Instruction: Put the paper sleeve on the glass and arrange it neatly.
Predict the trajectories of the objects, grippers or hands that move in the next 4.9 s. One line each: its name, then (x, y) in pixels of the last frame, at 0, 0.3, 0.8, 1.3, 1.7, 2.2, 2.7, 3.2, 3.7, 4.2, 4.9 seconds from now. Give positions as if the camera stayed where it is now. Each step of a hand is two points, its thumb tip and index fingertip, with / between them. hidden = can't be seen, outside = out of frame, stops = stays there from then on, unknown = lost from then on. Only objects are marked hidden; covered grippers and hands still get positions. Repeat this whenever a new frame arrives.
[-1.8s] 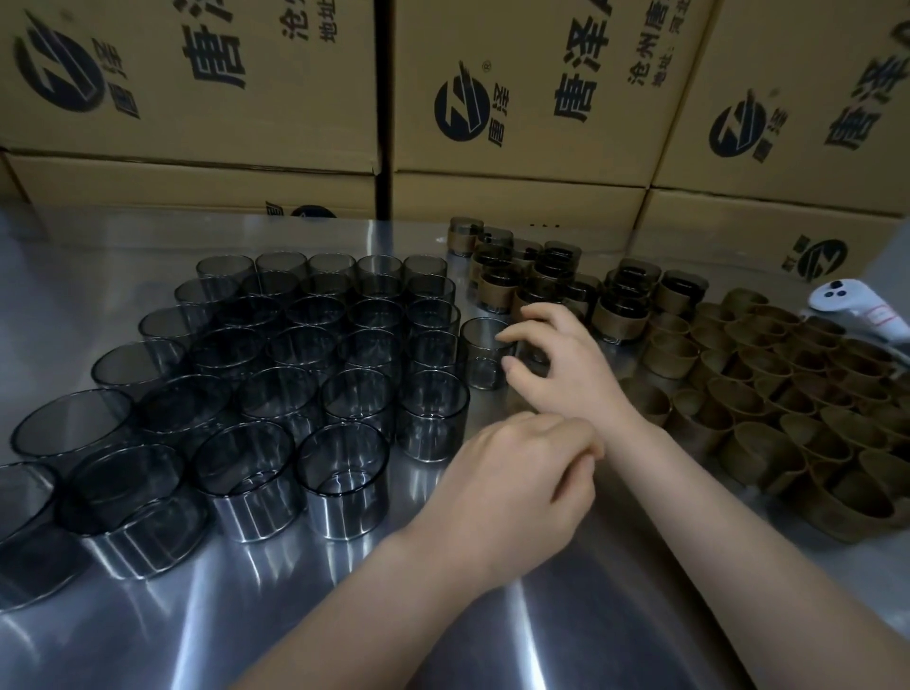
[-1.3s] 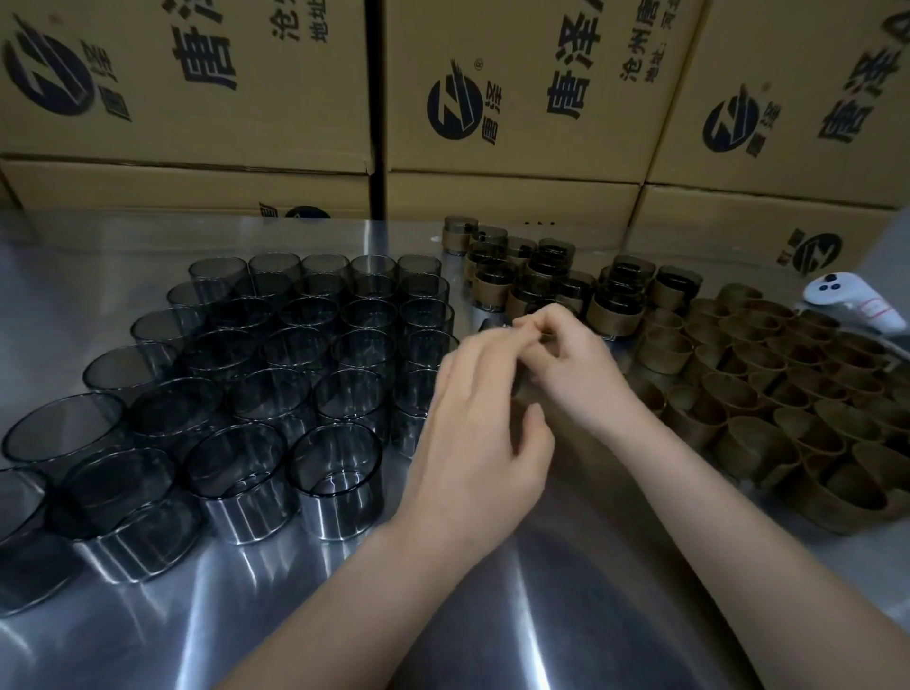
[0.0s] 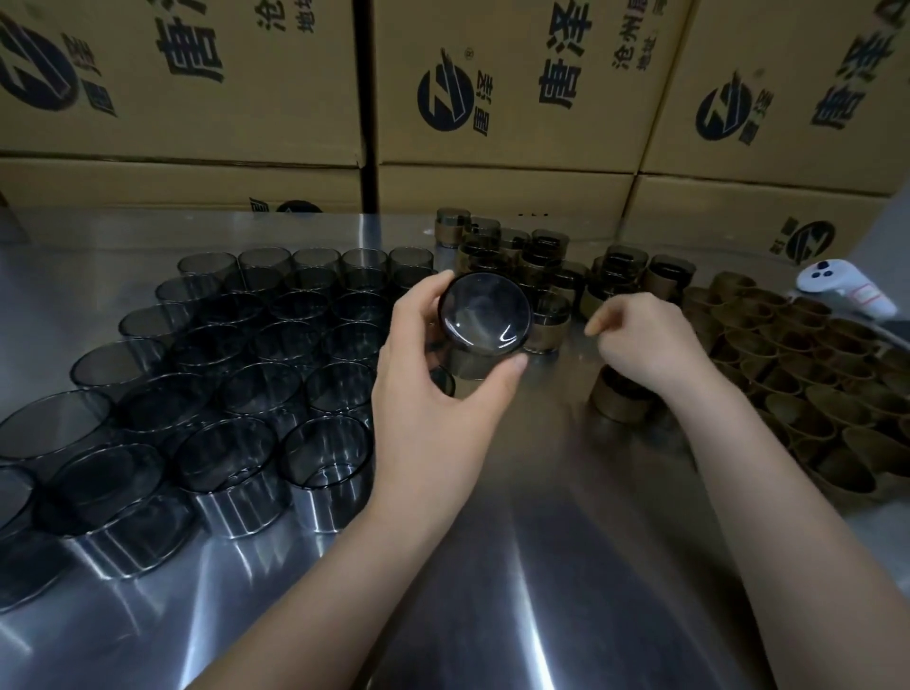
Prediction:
smoky glass cup: (482, 327) (472, 322) (462, 320) (458, 327) (476, 326) (473, 334) (477, 336) (480, 338) (484, 334) (483, 335) (506, 340)
brown paper sleeve: (623, 396) (618, 395) (559, 352) (520, 308) (495, 317) (481, 328) (470, 334) (465, 337) (464, 329) (457, 330) (443, 335)
left hand: (521, 365)/(459, 274) (516, 353)/(437, 271) (499, 347)/(456, 290) (494, 366)/(453, 288) (543, 363)/(472, 284) (505, 356)/(471, 293) (500, 354)/(475, 287) (492, 347)/(472, 290) (482, 322)/(464, 276) (470, 322)/(456, 281) (500, 306)/(462, 274)
right hand: (608, 337)/(582, 336) (611, 384)/(603, 384) (552, 336)/(556, 344) (544, 284)/(505, 281) (527, 290)/(485, 276) (516, 303)/(486, 274) (514, 305)/(488, 288) (506, 300)/(503, 281) (518, 274)/(454, 313) (514, 279)/(458, 311) (545, 271)/(466, 307)

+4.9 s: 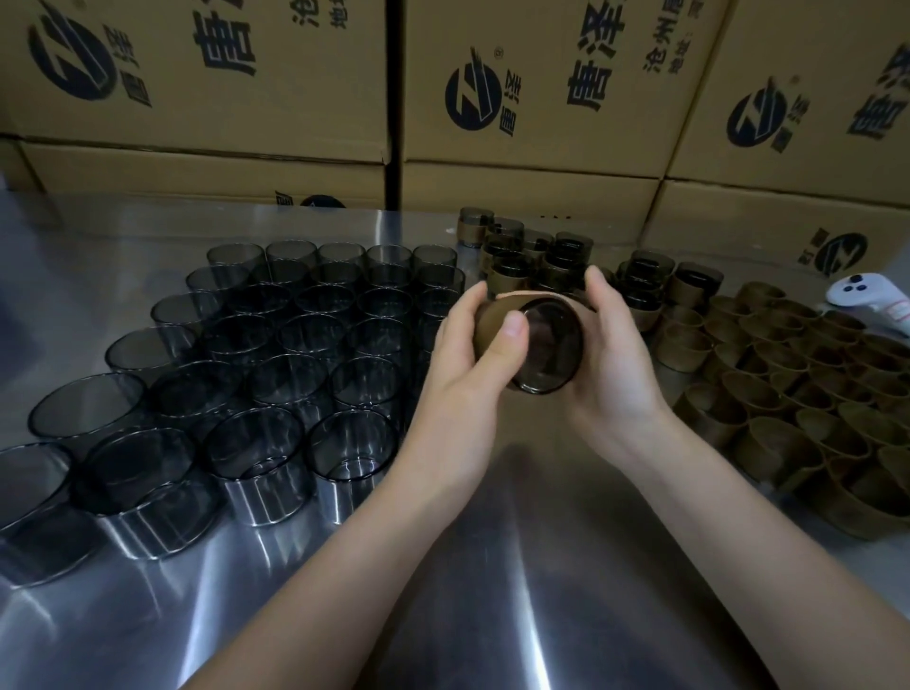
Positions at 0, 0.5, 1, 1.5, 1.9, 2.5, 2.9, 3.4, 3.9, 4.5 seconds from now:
smoky glass cup: (535, 341) (540, 386) (514, 396) (536, 410) (543, 415) (544, 419) (527, 392) (508, 360) (517, 330) (506, 361)
brown paper sleeve: (523, 331) (537, 365) (514, 387) (537, 411) (543, 415) (544, 416) (526, 393) (503, 364) (516, 336) (504, 362)
left hand: (535, 307)/(493, 274) (508, 299)/(526, 335) (464, 293)/(493, 374) (480, 309)/(491, 399) (484, 314)/(512, 414) (484, 315)/(508, 417) (457, 306)/(503, 393) (447, 287)/(491, 296) (415, 286)/(450, 255) (461, 305)/(479, 343)
right hand: (578, 273)/(497, 306) (553, 301)/(525, 336) (547, 292)/(508, 341) (545, 296)/(541, 357) (540, 289)/(537, 359) (552, 279)/(537, 365) (542, 306)/(509, 338) (509, 345)/(479, 299) (532, 316)/(517, 267) (497, 338)/(474, 306)

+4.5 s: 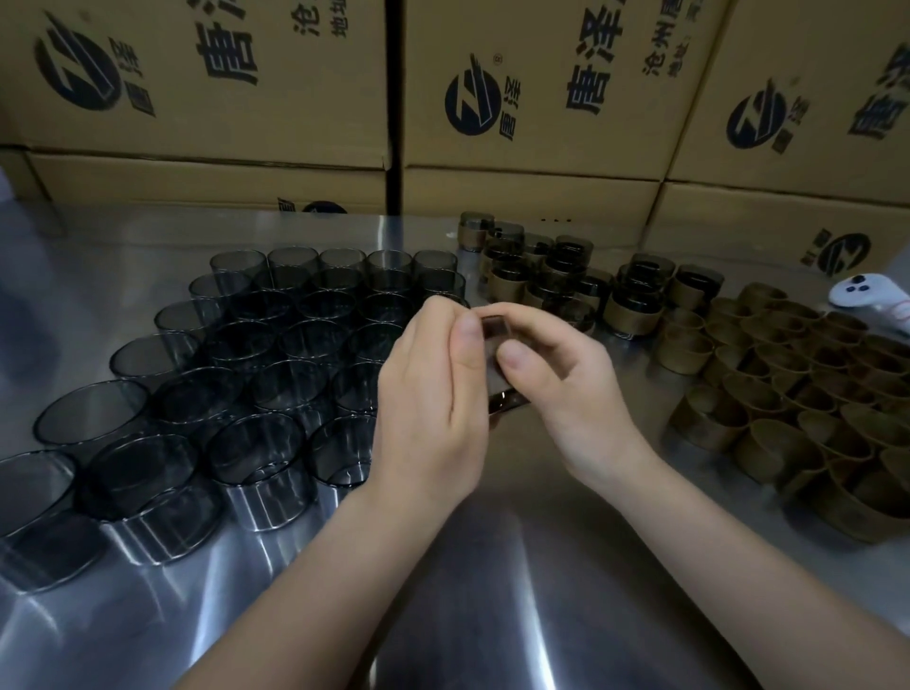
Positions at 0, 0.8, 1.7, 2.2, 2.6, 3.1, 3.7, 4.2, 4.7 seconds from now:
smoky glass cup: (499, 367) (503, 373) (565, 329) (562, 351) (566, 346) (564, 336) stops
brown paper sleeve: (498, 368) (500, 378) (562, 339) (559, 360) (560, 356) (561, 346) stops
smoky glass cup: hidden hidden (434, 388) (459, 392) (478, 395) (499, 398) (542, 425) (533, 418) (524, 391)
brown paper sleeve: (684, 350) (684, 350) (684, 350) (684, 350) (684, 350) (684, 350) hidden hidden (651, 366)
left hand: (458, 311)/(477, 348) (452, 311)/(473, 357) (554, 392)/(560, 397) (514, 390)/(514, 380) (520, 398)/(529, 387) (581, 452)/(592, 446) (554, 466)/(582, 404) (543, 430)/(555, 371) (523, 358)/(520, 345)
right hand: (494, 343)/(471, 311) (497, 357)/(478, 297) (538, 340)/(577, 347) (538, 354)/(573, 355) (546, 349)/(563, 338) (538, 343)/(560, 310) (654, 336)/(679, 316) (642, 337)/(658, 337) (627, 359)/(632, 339)

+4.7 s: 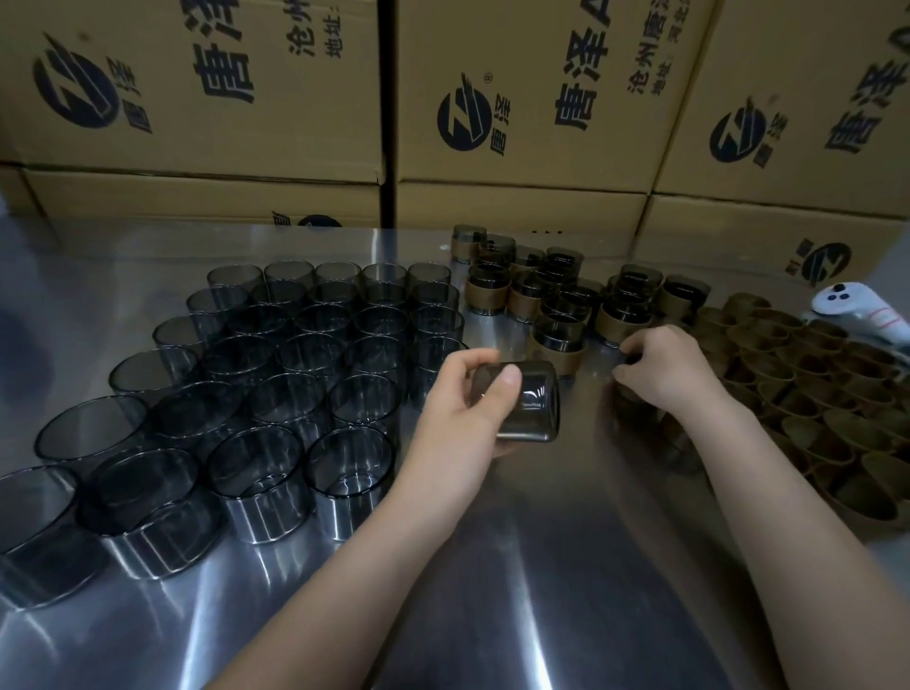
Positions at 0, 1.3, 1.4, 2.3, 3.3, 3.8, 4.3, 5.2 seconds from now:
smoky glass cup: (518, 401) (503, 384) (505, 385) (504, 390) (493, 374) (493, 373) (503, 355) (506, 349)
brown paper sleeve: (640, 376) (568, 337) (566, 339) (524, 374) (512, 356) (508, 357) (509, 346) (505, 348)
left hand: (516, 369)/(513, 356) (506, 371)/(502, 346) (509, 371)/(505, 346) (519, 366)/(503, 350) (509, 365)/(499, 340) (511, 366)/(495, 336) (499, 337)/(484, 329) (483, 338)/(475, 321)
right hand: (618, 368)/(622, 348) (584, 272)/(531, 332) (591, 269)/(535, 337) (517, 331)/(488, 338) (530, 363)/(501, 313) (531, 352)/(497, 318) (535, 309)/(480, 322) (536, 312)/(493, 319)

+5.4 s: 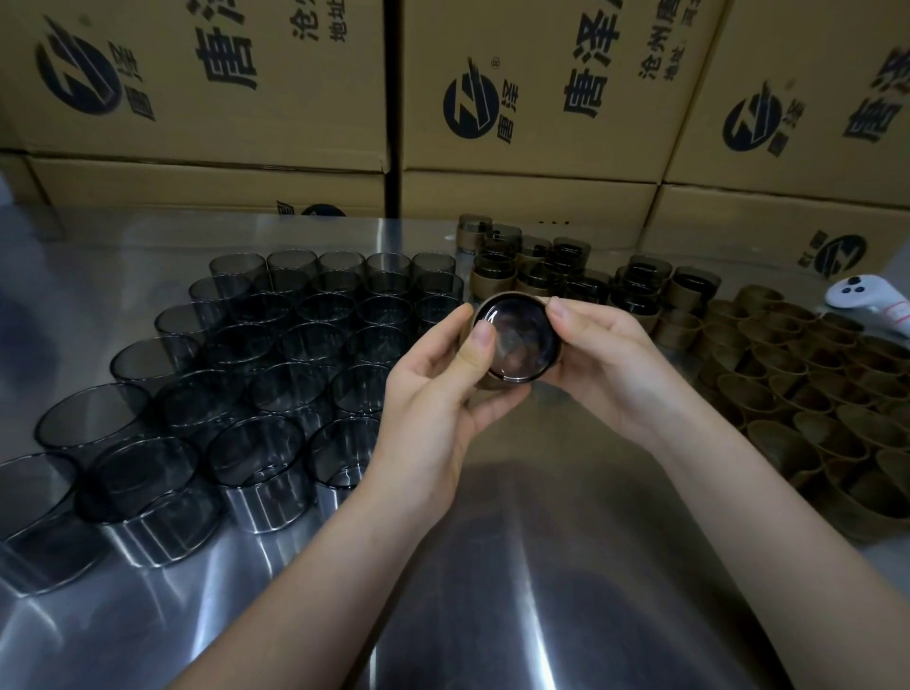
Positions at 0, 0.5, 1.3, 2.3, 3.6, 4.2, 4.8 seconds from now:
smoky glass cup: (513, 339) (515, 334) (513, 334) (512, 343) (490, 340) (516, 395) (506, 410)
brown paper sleeve: (513, 334) (513, 337) (510, 339) (508, 344) (489, 340) (517, 399) (505, 413)
left hand: (487, 330)/(482, 307) (484, 326)/(483, 299) (465, 317)/(480, 299) (466, 325)/(472, 299) (468, 324)/(479, 302) (466, 320)/(514, 354) (450, 325)/(502, 380)
right hand: (544, 305)/(497, 307) (549, 305)/(499, 302) (544, 309)/(497, 306) (539, 313)/(498, 301) (478, 388)/(483, 326) (477, 387)/(499, 378) (515, 343)/(533, 393)

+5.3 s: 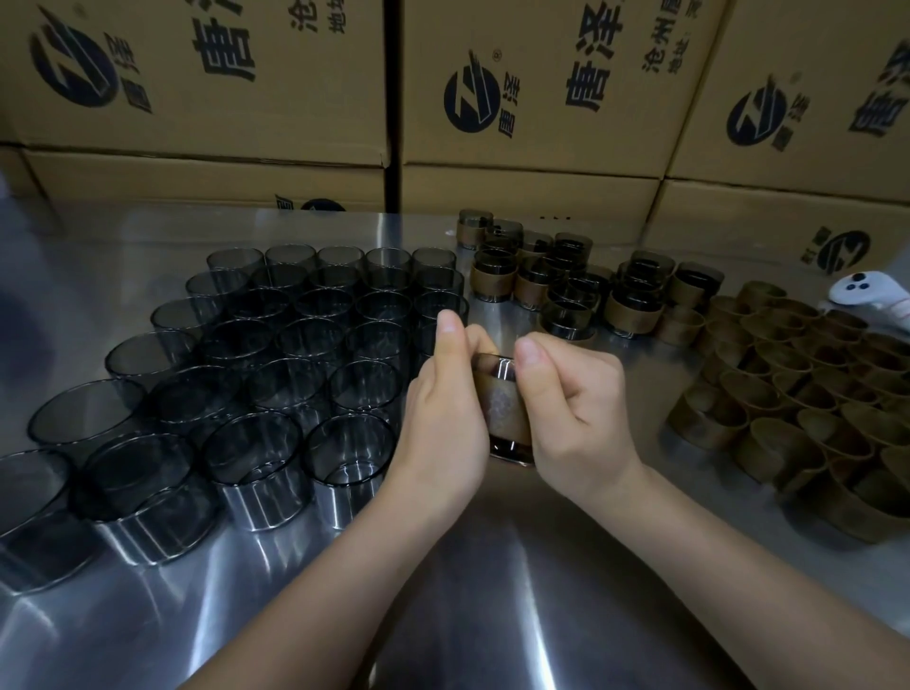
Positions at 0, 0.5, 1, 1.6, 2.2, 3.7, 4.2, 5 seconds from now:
smoky glass cup: (506, 408) (521, 402) (524, 406) (502, 388) (502, 380) (570, 346) (568, 331) (555, 327)
brown paper sleeve: (505, 408) (521, 402) (524, 404) (502, 387) (502, 380) (561, 358) (561, 342) (552, 337)
smoky glass cup: hidden hidden hidden hidden hidden (446, 346) (462, 362) (499, 385)
left hand: (450, 306)/(489, 381) (447, 314)/(519, 348) (456, 300)/(522, 347) (419, 308)/(508, 333) (442, 317)/(487, 324) (496, 390)/(485, 348) (506, 389)/(504, 351) (506, 385)/(519, 378)
right hand: (527, 335)/(525, 393) (547, 330)/(540, 391) (560, 325)/(545, 400) (596, 302)/(537, 300) (488, 345)/(494, 375) (556, 334)/(579, 312) (558, 331)/(574, 324) (647, 311)/(659, 282)

